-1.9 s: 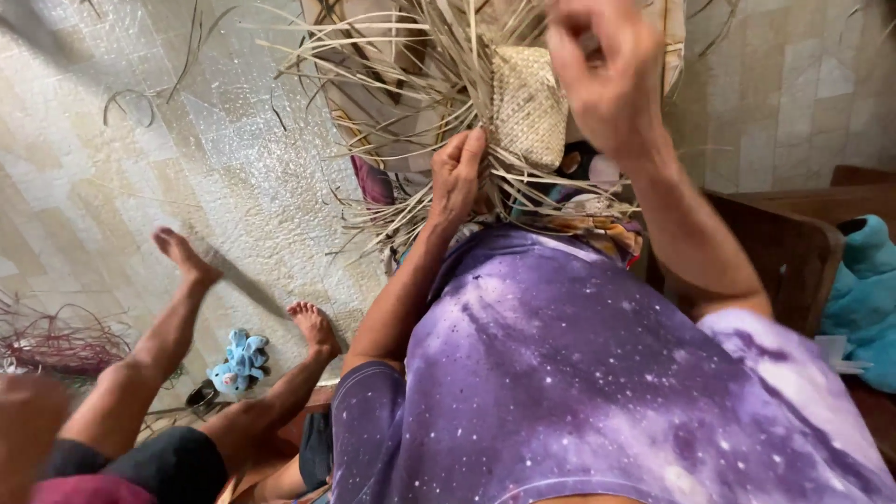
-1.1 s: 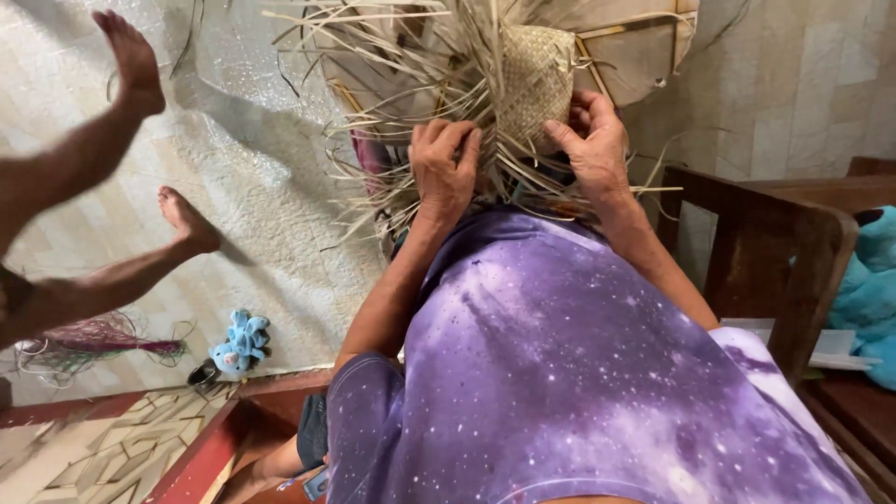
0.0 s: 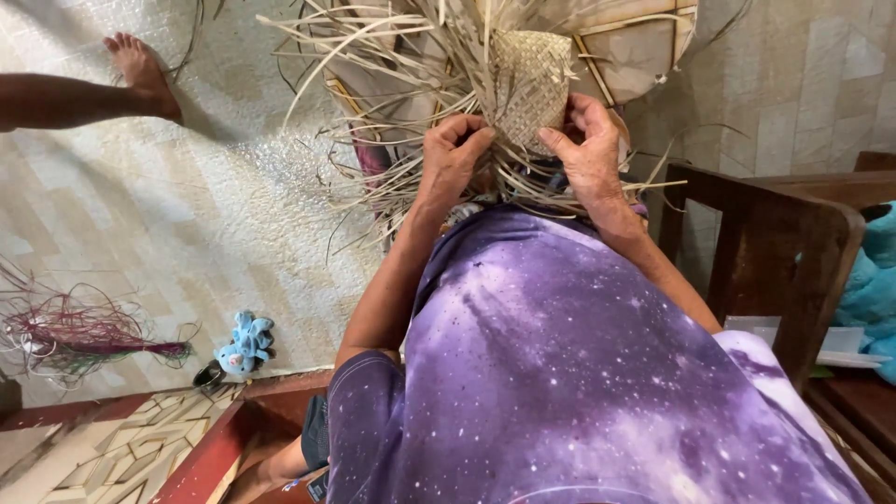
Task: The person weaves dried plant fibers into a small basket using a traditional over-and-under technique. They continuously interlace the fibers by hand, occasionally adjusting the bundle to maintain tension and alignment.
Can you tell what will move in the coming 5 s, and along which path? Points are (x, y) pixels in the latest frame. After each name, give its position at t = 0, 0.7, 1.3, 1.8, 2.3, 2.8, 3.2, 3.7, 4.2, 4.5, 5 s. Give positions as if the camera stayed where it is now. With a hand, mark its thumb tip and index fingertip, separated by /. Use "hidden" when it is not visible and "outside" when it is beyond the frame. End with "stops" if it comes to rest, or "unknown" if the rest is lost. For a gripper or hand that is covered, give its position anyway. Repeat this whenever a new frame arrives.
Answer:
left hand: (489, 129)/(488, 136) (493, 129)/(494, 131) (500, 125)/(503, 129) (498, 123)/(494, 131) (498, 121)/(494, 118) (495, 128)/(485, 119) (487, 120)/(483, 116) (494, 124)/(481, 131) (491, 124)/(473, 105) (493, 111)/(491, 115) (501, 106)/(487, 131)
right hand: (540, 127)/(562, 98) (539, 118)/(541, 102) (514, 129)/(516, 131) (740, 57)/(733, 75) (540, 125)/(532, 117) (504, 129)/(491, 114) (510, 127)/(488, 122) (513, 128)/(501, 119) (506, 119)/(503, 121) (500, 108)/(502, 113) (507, 157)/(475, 120)

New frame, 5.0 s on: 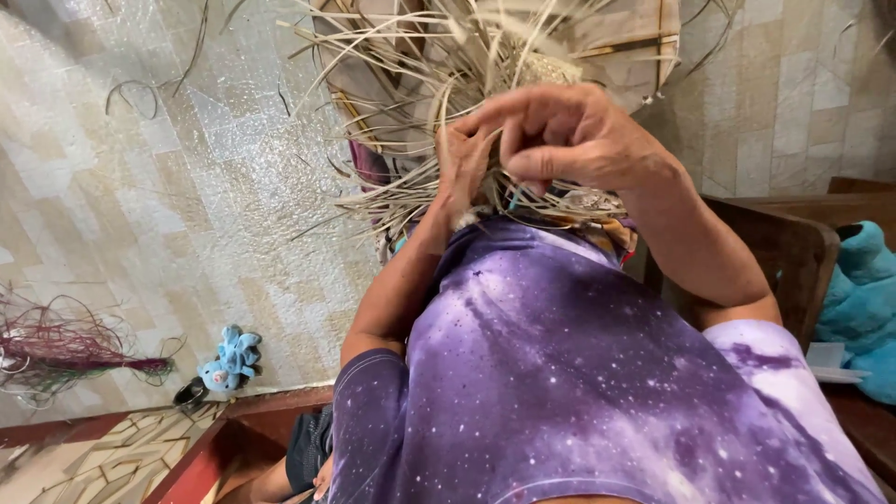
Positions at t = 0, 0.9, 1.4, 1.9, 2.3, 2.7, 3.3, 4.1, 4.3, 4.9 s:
partly woven straw basket with loose fibers: (515, 95) (520, 107) (522, 111) (520, 106) (524, 102) stops
left hand: (499, 120)/(487, 143) (500, 139)/(492, 140) (497, 155)/(504, 146) (491, 142)/(505, 138) (504, 135)/(505, 140) (504, 141)/(507, 148) (513, 143)/(516, 138) (515, 146)/(515, 146) (511, 144)/(513, 144) (511, 140)/(516, 135)
right hand: (511, 157)/(482, 122) (511, 170)/(524, 150) (513, 147)/(508, 136) (498, 126)/(504, 130) (500, 123)/(513, 131) (507, 145)/(514, 149) (528, 160)/(536, 156) (534, 141)/(513, 127) (533, 138)/(512, 126) (529, 127)/(517, 115)

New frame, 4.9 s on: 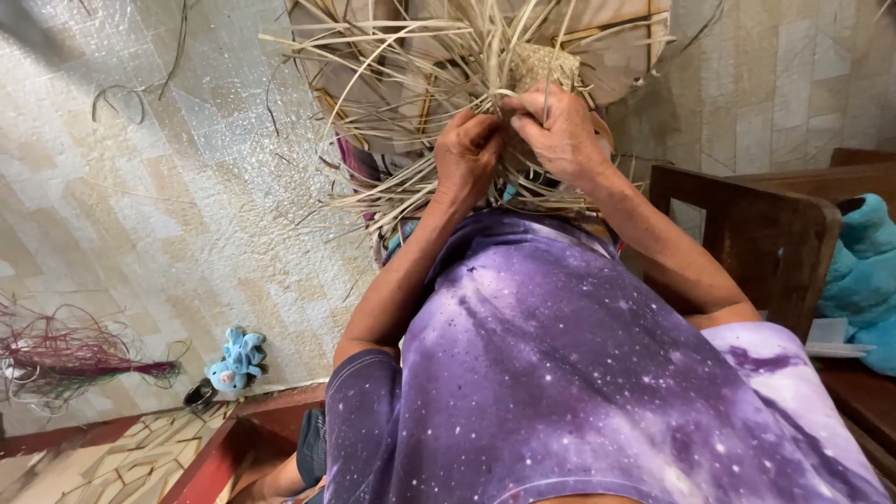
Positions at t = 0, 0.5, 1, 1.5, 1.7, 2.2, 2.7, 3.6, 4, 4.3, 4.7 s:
partly woven straw basket with loose fibers: (518, 92) (516, 93) (517, 94) (500, 88) (496, 84) (493, 81) (493, 84) (493, 87) (496, 91) (497, 92) (495, 99)
left hand: (499, 130)/(504, 124) (500, 126)/(498, 129) (501, 127)/(499, 134) (490, 115)/(483, 113) (487, 112)/(476, 114) (478, 118)/(473, 108) (468, 103)/(470, 107) (489, 169)/(487, 161) (472, 126)/(464, 122) (473, 127)/(470, 125) (470, 137)/(470, 133)
right hand: (516, 116)/(504, 104) (517, 143)/(519, 150) (514, 139)/(515, 125) (496, 144)/(493, 131) (493, 128)/(482, 107) (493, 108)/(469, 104) (480, 105)/(479, 106) (485, 134)/(479, 125) (479, 139)/(495, 141) (483, 144)/(491, 145) (484, 150)/(488, 147)

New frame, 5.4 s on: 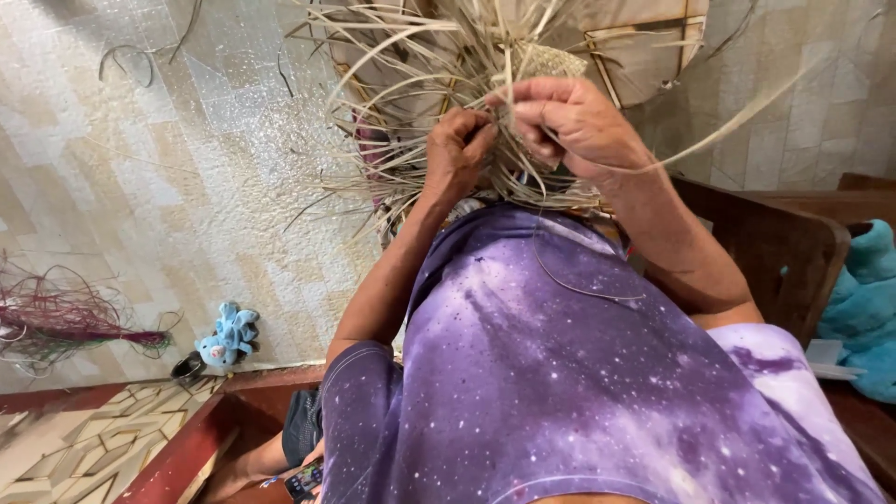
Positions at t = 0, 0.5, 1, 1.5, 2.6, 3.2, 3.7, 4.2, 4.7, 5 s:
left hand: (494, 128)/(493, 132) (496, 132)/(501, 116) (499, 128)/(499, 130) (508, 141)/(509, 138) (500, 122)/(499, 129) (502, 125)/(503, 131) (509, 124)/(509, 132) (502, 104)/(499, 114) (516, 112)/(483, 89) outside
right hand: (516, 110)/(492, 103) (502, 113)/(496, 107) (506, 154)/(514, 153) (520, 150)/(532, 147) (527, 125)/(505, 107) (511, 111)/(528, 119) (513, 137)/(534, 146) unknown

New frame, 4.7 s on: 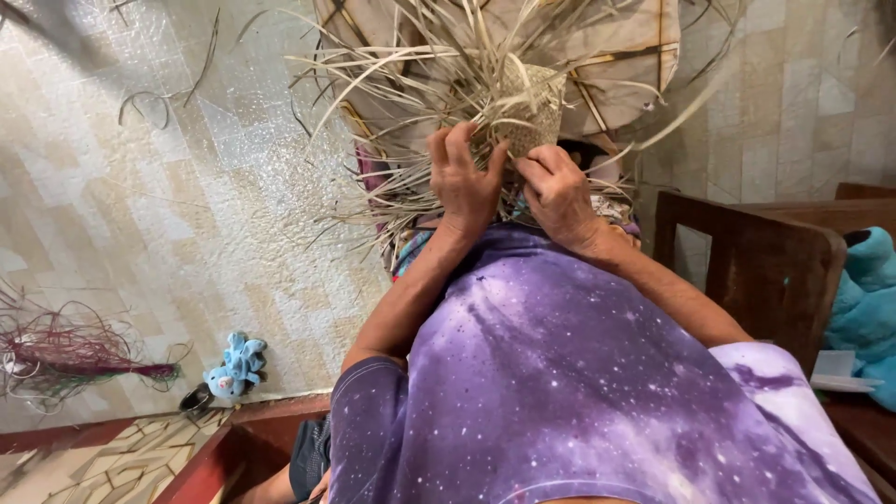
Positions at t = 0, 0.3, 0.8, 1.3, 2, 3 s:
left hand: (506, 136)/(473, 116) (458, 27)/outside (393, 139)/(345, 142) (495, 150)/(473, 146) (486, 151)/(467, 152) (484, 150)/(480, 163)
right hand: (524, 171)/(515, 162) (516, 171)/(513, 174) (514, 168)/(511, 165) (513, 171)/(510, 168) (504, 137)/(489, 127) (497, 134)/(478, 138)

